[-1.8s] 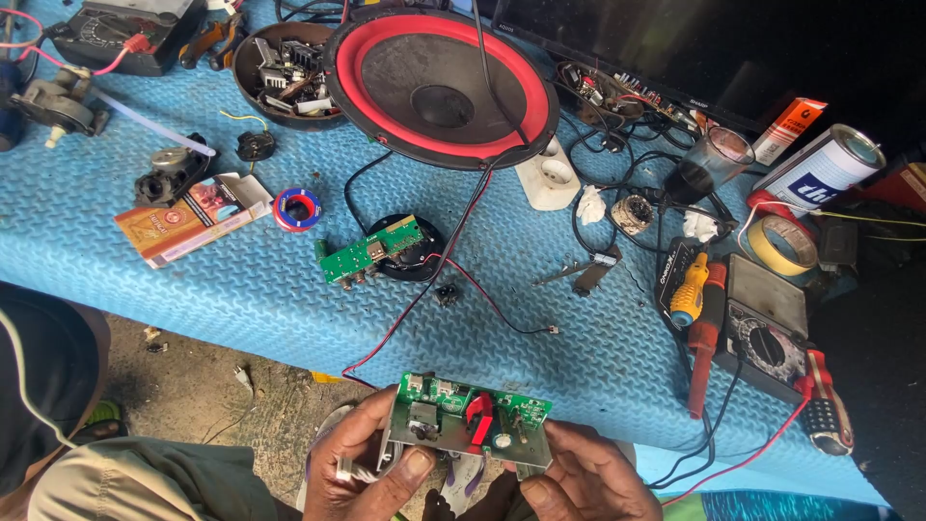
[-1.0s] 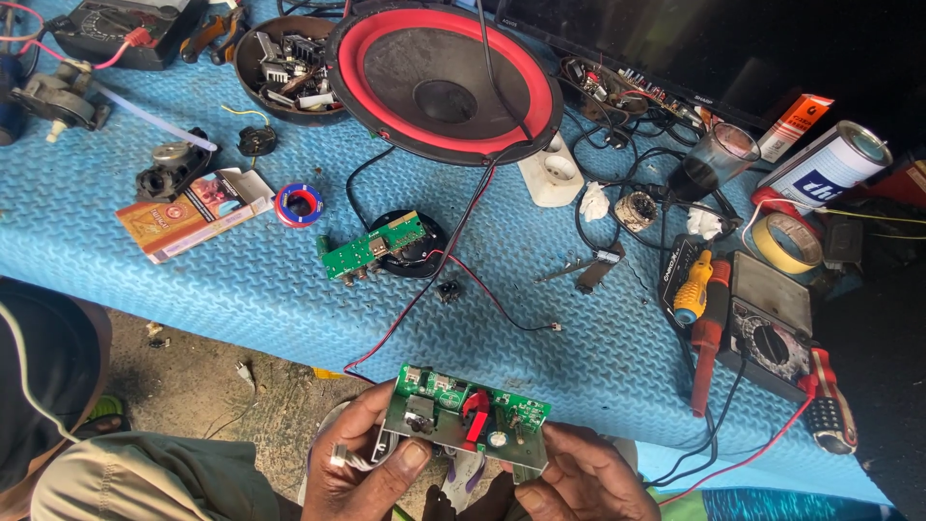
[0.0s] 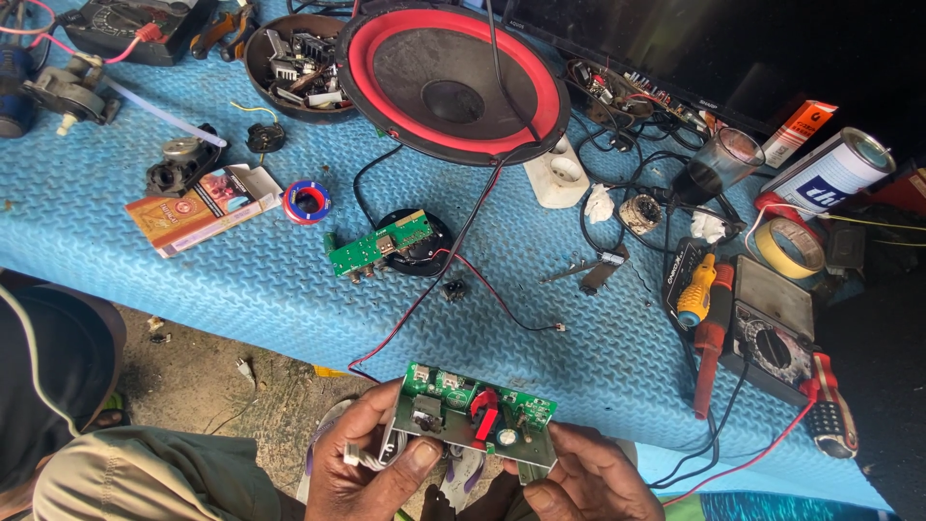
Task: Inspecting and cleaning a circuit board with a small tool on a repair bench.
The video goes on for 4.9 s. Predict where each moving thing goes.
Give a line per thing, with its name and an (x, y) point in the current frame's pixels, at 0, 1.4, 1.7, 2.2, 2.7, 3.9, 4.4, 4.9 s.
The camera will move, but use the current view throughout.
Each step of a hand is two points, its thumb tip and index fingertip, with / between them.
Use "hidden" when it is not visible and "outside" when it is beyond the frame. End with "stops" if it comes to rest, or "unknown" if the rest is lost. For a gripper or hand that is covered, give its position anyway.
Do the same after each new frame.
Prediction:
right hand: (535, 498)/(552, 432) (520, 498)/(546, 434) (528, 501)/(543, 438) (525, 491)/(547, 433) (522, 488)/(545, 433) (516, 492)/(540, 440) stops

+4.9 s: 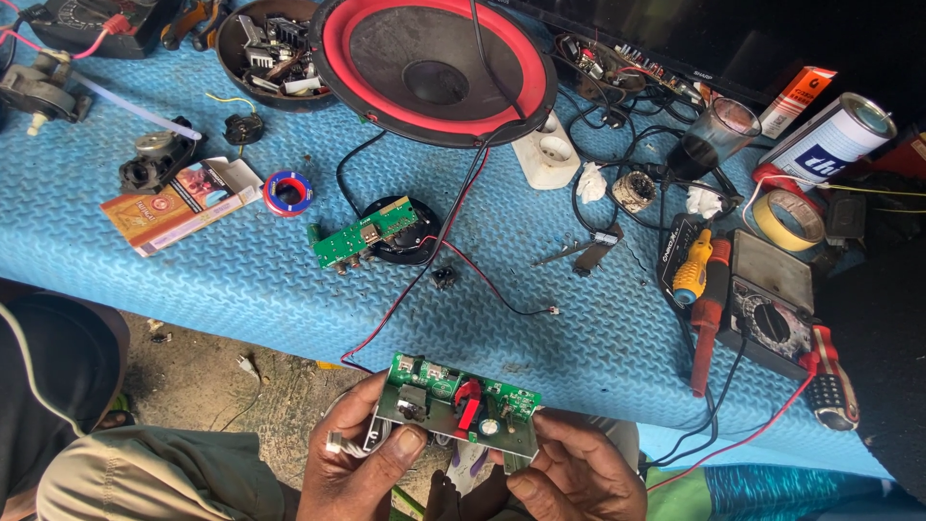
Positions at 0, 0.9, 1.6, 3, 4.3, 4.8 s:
left hand: (413, 427)/(407, 368) (411, 431)/(402, 369) (405, 430)/(391, 369) (408, 427)/(406, 366) (461, 445)/(406, 340) (461, 446)/(405, 340)

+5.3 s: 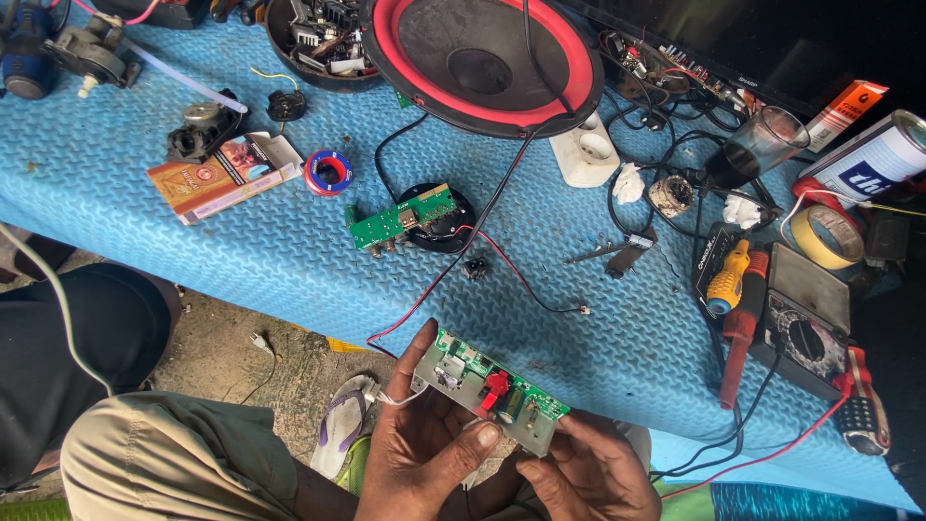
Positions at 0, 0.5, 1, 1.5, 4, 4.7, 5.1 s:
green circuit board with metal heatsink and red transformer: (491, 391) (492, 387) (495, 388) (486, 386) (643, 198) (639, 204) (609, 216)
left hand: (489, 432)/(437, 325) (495, 437)/(433, 326) (497, 440)/(437, 327) (500, 438)/(433, 322) (600, 320)/(615, 344) (625, 244)/(599, 150) (596, 257)/(555, 170)
right hand: (521, 467)/(560, 422) (527, 459)/(565, 416) (529, 461)/(568, 416) (515, 461)/(557, 423) (691, 253)/(693, 219) (684, 255)/(676, 220) (665, 263)/(658, 230)

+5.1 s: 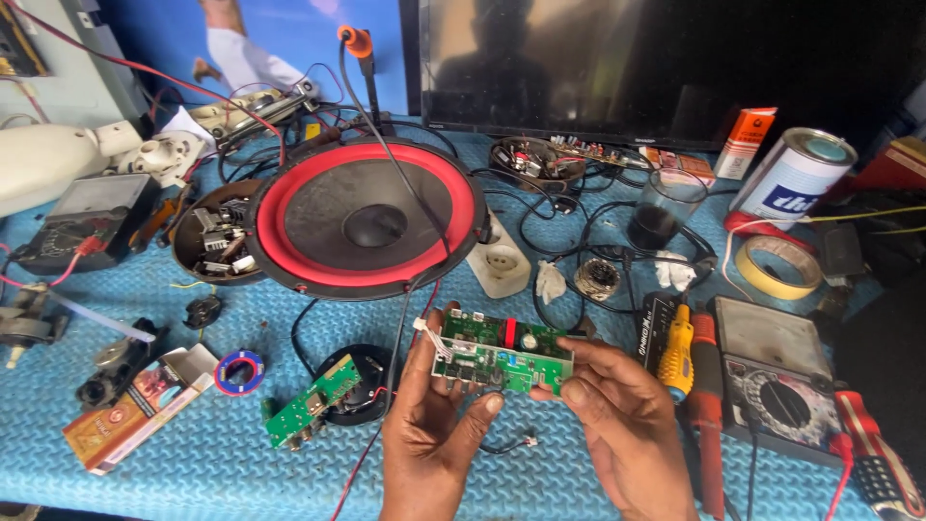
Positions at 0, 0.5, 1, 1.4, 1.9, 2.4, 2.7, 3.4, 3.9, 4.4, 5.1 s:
left hand: (495, 402)/(430, 325) (496, 404)/(436, 335) (495, 410)/(436, 343) (499, 411)/(439, 345) (503, 412)/(452, 335) (498, 410)/(450, 339) (497, 407)/(451, 333) (495, 411)/(441, 345) (492, 406)/(446, 343) (464, 393)/(425, 329) (466, 387)/(436, 328)
right hand: (571, 386)/(562, 345) (576, 398)/(574, 351) (565, 415)/(575, 360) (568, 420)/(582, 361) (565, 425)/(581, 364) (566, 423)/(582, 365) (567, 422)/(582, 363) (568, 422)/(581, 364) (562, 411)/(574, 354) (542, 402)/(557, 346) (538, 396)/(553, 344)

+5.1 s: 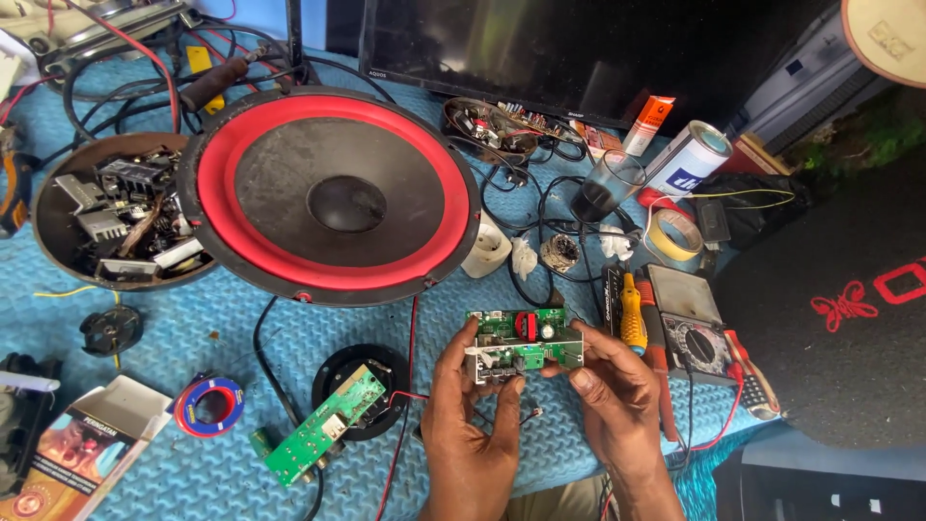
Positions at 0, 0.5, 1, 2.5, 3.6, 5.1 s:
green circuit board with metal heatsink and red transformer: (524, 344) (527, 350) (536, 351) (542, 356) (555, 369) (565, 375)
left hand: (514, 381)/(472, 325) (518, 387)/(475, 330) (536, 393)/(490, 338) (542, 396)/(501, 341) (563, 412)/(537, 374) (573, 416)/(542, 374)
right hand: (574, 377)/(575, 327) (578, 384)/(580, 332) (586, 387)/(583, 334) (584, 390)/(586, 339) (566, 382)/(586, 338) (582, 378)/(593, 342)

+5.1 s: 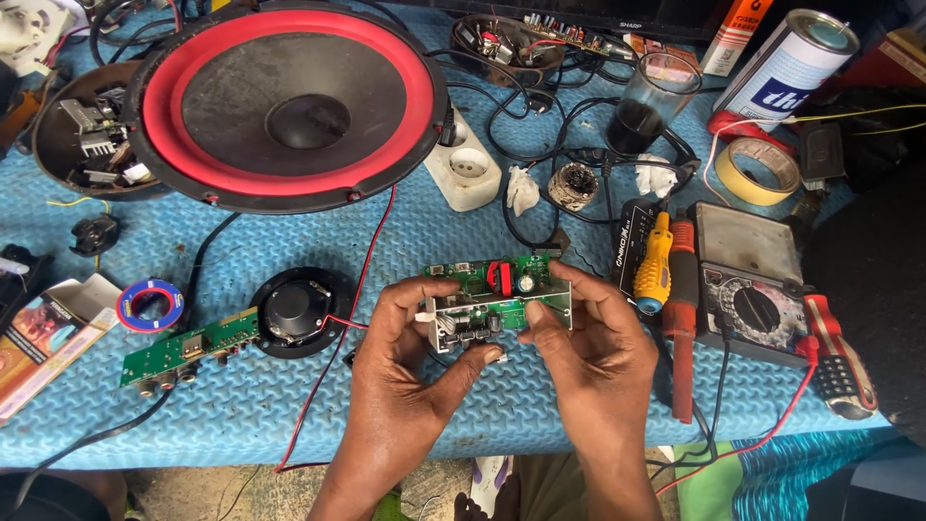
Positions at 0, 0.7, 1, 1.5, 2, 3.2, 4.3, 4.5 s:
green circuit board with metal heatsink and red transformer: (498, 302) (565, 271) (573, 267) (539, 271) (485, 276) (467, 283) stops
narrow green circuit board with USB port: (190, 347) (190, 347) (190, 347) (190, 347) (190, 347) (179, 341) (249, 446) (284, 447)
left hand: (496, 351)/(454, 293) (468, 335)/(408, 270) (477, 343)/(455, 333) (297, 374)/(400, 307) (440, 499)/(451, 478) (192, 368)/(179, 317) (271, 495)/(179, 463) (256, 515)/(232, 475)
right hand: (528, 312)/(551, 270) (589, 301)/(608, 268) (597, 301)/(619, 267) (572, 298)/(595, 272) (504, 313)/(539, 286) (495, 324)/(514, 287) stops

